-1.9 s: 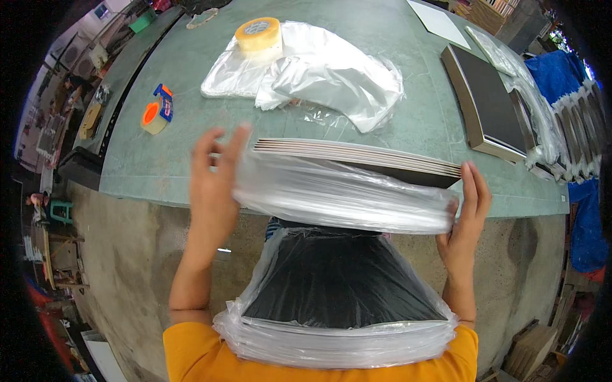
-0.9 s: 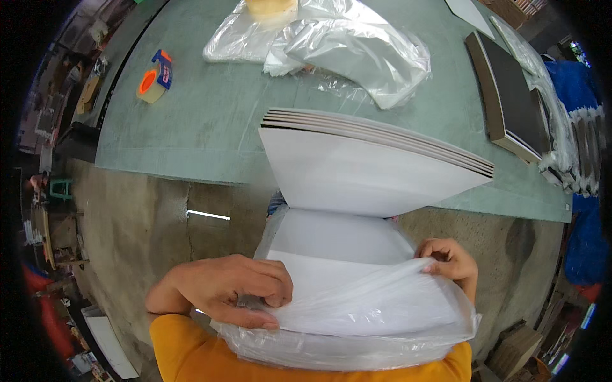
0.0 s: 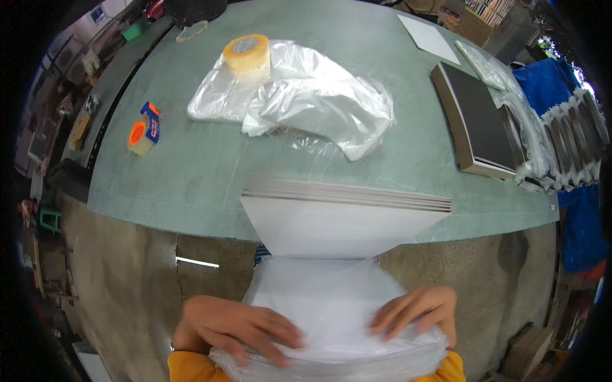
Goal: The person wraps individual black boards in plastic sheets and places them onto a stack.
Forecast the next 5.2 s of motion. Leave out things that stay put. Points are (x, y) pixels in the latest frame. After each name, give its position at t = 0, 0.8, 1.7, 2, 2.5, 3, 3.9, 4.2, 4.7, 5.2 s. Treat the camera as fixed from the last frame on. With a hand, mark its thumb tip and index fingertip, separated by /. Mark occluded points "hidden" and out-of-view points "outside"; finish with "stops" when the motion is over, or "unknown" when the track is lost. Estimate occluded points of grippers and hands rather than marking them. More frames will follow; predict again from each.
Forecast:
clear plastic bag: (327, 306) (338, 328) stops
bunch of clear plastic bags: (320, 107) (329, 99) (327, 77) (322, 59) (327, 104) (348, 96) (278, 69) (201, 53) (239, 247) (312, 235)
left hand: (249, 364)/(284, 361) (344, 122)/(346, 117) (324, 50)/(320, 50) (303, 38)/(301, 30) (333, 75)/(332, 44) (347, 49)/(355, 58) (297, 78)/(301, 73) (128, 46)/(146, 40) (294, 263)/(302, 258) (282, 207)/(283, 201)
right hand: (420, 330)/(392, 337) (341, 273)/(335, 268) (341, 273)/(336, 267) (343, 272)/(338, 266) (350, 280)/(343, 271) (381, 106)/(385, 108) (463, 168)/(450, 159) (368, 331)/(331, 310) (338, 297)/(323, 239) (358, 262)/(350, 258)

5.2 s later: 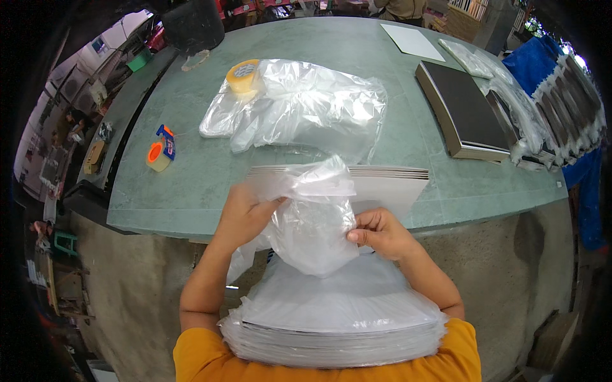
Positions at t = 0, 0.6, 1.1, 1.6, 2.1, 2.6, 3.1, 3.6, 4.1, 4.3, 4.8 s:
bunch of clear plastic bags: (306, 218) (303, 200) (247, 242) (293, 240) (242, 220) (306, 239) (301, 232) (296, 227) (269, 235) (233, 218) (222, 199)
clear plastic bag: hidden hidden (401, 237) (353, 235) (385, 233) (387, 240) (370, 258) (368, 228) (385, 246) (366, 212) (346, 226)
left hand: (277, 193)/(279, 189) (345, 231)/(348, 203) (178, 208)/(180, 204) (354, 244)/(347, 239) (363, 288)/(356, 275) (337, 250)/(322, 259) (315, 196)/(307, 213) (315, 184)/(311, 194) (306, 298)/(305, 292) (309, 292)/(305, 286) (258, 241)/(255, 239)
right hand: (348, 238)/(342, 237) (354, 214)/(348, 216) (462, 208)/(455, 204) (358, 222)/(359, 234) (429, 255)/(432, 234) (414, 238)/(388, 232) (379, 262)/(362, 249) (417, 247)/(401, 264) (410, 238)/(411, 227) (425, 222)/(426, 201) (436, 260)/(423, 248)

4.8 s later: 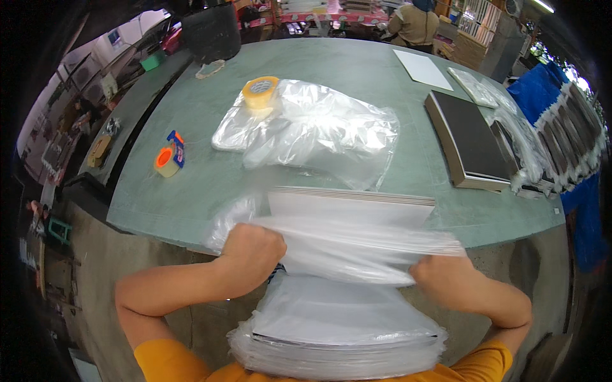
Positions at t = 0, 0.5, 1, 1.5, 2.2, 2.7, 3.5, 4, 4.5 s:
black and white board: (346, 220) (333, 236) (344, 256) (345, 260) (335, 284) (337, 305) (340, 319) stops
bunch of clear plastic bags: (232, 218) (243, 283) (245, 279) (249, 281) (244, 261) (260, 273) (323, 247) (334, 263) (350, 255)
clear plastic bag: (354, 250) (335, 229) (345, 257) (344, 266) (334, 279) (337, 308) (340, 323) stops
left hand: (266, 261)/(264, 258) (244, 220)/(254, 186) (245, 251)/(256, 230) (253, 252)/(257, 235) (250, 269)/(254, 261) (269, 279)/(270, 275) (328, 245)/(316, 194) (342, 254)/(338, 210) (360, 275)/(359, 245)
right hand: (435, 283)/(423, 272) (434, 234)/(433, 200) (440, 255)/(440, 239) (421, 267)/(424, 256) (409, 279)/(402, 273) (420, 267)/(407, 269) (348, 277)/(340, 260) (347, 288)/(337, 240) (357, 249)/(357, 261)

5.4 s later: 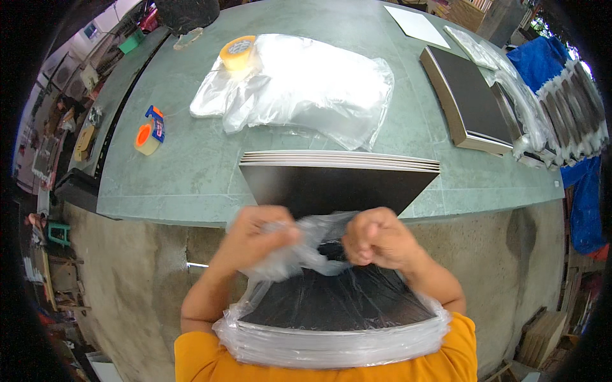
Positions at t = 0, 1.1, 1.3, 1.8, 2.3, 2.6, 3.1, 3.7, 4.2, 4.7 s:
black and white board: (335, 191) (335, 191) (335, 191) (335, 191) (335, 191) (333, 198) (338, 262) (339, 294) stops
bunch of clear plastic bags: (277, 248) (249, 223) (241, 232) (268, 232) (235, 238) (268, 249) (227, 257) (250, 231) (279, 223) (304, 226)
clear plastic bag: (320, 239) (352, 223) (337, 233) (351, 257) (299, 217) (326, 212) (335, 264) (347, 285) (340, 298) (340, 298)
left hand: (295, 236)/(290, 238) (341, 266)/(337, 255) (319, 213)/(324, 220) (288, 285)/(290, 273) (210, 188)/(199, 174) (237, 209)/(245, 170) (266, 242)/(272, 238) (300, 302)/(302, 298) (348, 235)/(354, 204) (319, 218)/(318, 197)
right hand: (371, 228)/(370, 245) (358, 250)/(356, 226) (354, 263)/(350, 265) (383, 276)/(392, 259) (429, 225)/(436, 208) (436, 211)/(443, 180) (389, 245)/(383, 241) (363, 297)/(337, 288) (324, 257)/(316, 243) (340, 254)/(333, 235)

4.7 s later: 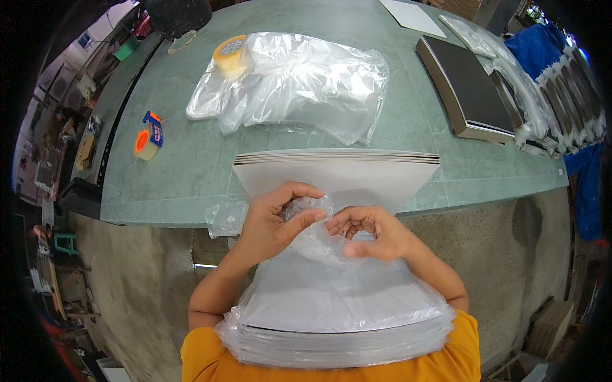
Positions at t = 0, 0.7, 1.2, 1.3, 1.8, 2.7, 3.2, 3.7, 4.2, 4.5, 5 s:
black and white board: (335, 186) (335, 186) (335, 186) (335, 186) (335, 186) (335, 186) (335, 186) (335, 186) (335, 186) (335, 186) (336, 209)
bunch of clear plastic bags: (301, 224) (219, 226) (230, 230) (227, 227) (235, 225) (212, 222) (234, 212) (234, 208) (221, 201) (225, 252) (197, 193)
clear plastic bag: hidden (382, 219) (341, 232) (341, 234) (348, 229) (350, 212) (365, 244) (355, 224) (331, 234) (286, 211) (337, 222)
left hand: (315, 216)/(314, 195) (178, 204)/(177, 197) (345, 238)/(337, 233) (328, 228)/(322, 225) (328, 217)/(324, 213) (340, 278)/(341, 261) (305, 239)/(309, 236) (300, 267)/(300, 255) (261, 256)/(261, 253) (185, 189)/(180, 185) (224, 225)/(242, 192)
right hand: (339, 252)/(331, 232) (464, 189)/(458, 190) (361, 218)/(364, 229) (373, 210)/(372, 223) (367, 218)/(367, 229) (379, 260)/(377, 236) (363, 284)/(358, 277) (408, 231)/(409, 220) (422, 241)/(412, 230) (427, 218)/(424, 195) (446, 211)/(448, 188)

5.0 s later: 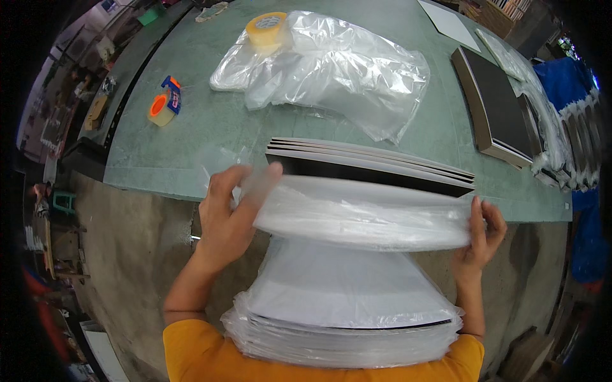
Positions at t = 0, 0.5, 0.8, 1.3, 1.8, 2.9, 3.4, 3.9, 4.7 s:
black and white board: (365, 205) (344, 259) (345, 275) (340, 287) (350, 283) stops
bunch of clear plastic bags: (220, 167) (241, 213) (256, 231) (256, 252) (262, 227) (352, 234) (349, 201) (263, 225) (327, 219)
clear plastic bag: (363, 218) (346, 259) (345, 278) (340, 287) (350, 287) stops
left hand: (244, 205)/(272, 172) (280, 231)/(285, 226) (287, 226)/(287, 227) (285, 227)/(283, 220) (301, 295)/(331, 295) (328, 209)/(325, 198) (309, 191)/(305, 178) (337, 246)/(338, 225) (333, 194)/(319, 191)
right hand: (466, 224)/(473, 202) (399, 239)/(395, 238) (405, 235)/(403, 236) (385, 267)/(373, 261) (398, 304)/(358, 293) (385, 220)/(388, 201) (400, 218)/(400, 218) (349, 266)/(342, 222) (365, 224)/(365, 226)

